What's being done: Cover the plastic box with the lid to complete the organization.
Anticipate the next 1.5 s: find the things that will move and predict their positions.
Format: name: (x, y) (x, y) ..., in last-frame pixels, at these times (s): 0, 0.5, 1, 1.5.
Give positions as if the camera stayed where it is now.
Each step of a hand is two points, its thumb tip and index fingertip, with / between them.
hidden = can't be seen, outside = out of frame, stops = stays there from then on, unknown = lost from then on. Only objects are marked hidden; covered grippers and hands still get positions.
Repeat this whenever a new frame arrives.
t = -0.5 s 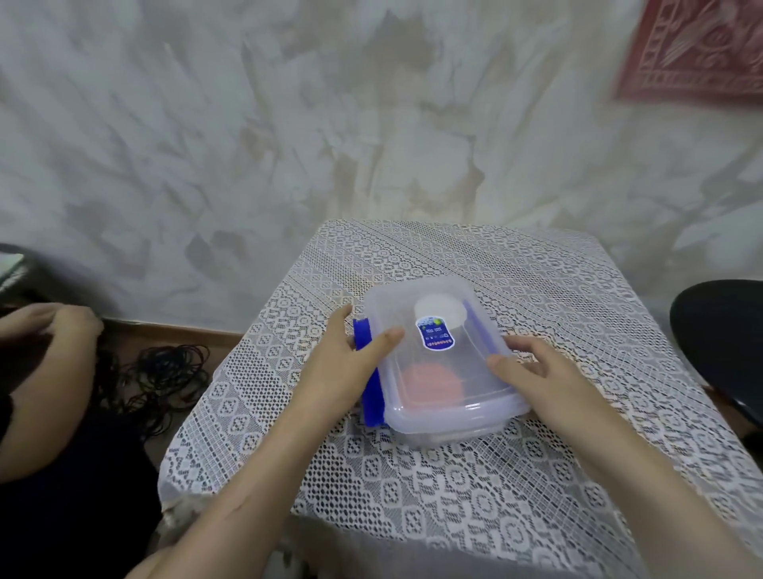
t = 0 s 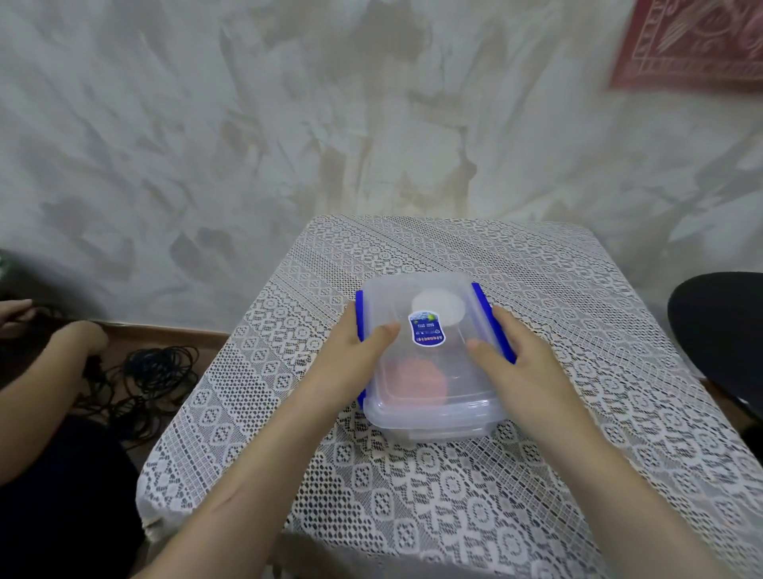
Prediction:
left hand: (393, 321)/(391, 301) (383, 318)/(389, 295) (371, 311)/(356, 285) (374, 323)/(373, 288)
right hand: (468, 337)/(464, 314) (464, 334)/(464, 295) (503, 337)/(504, 316) (482, 367)/(500, 322)

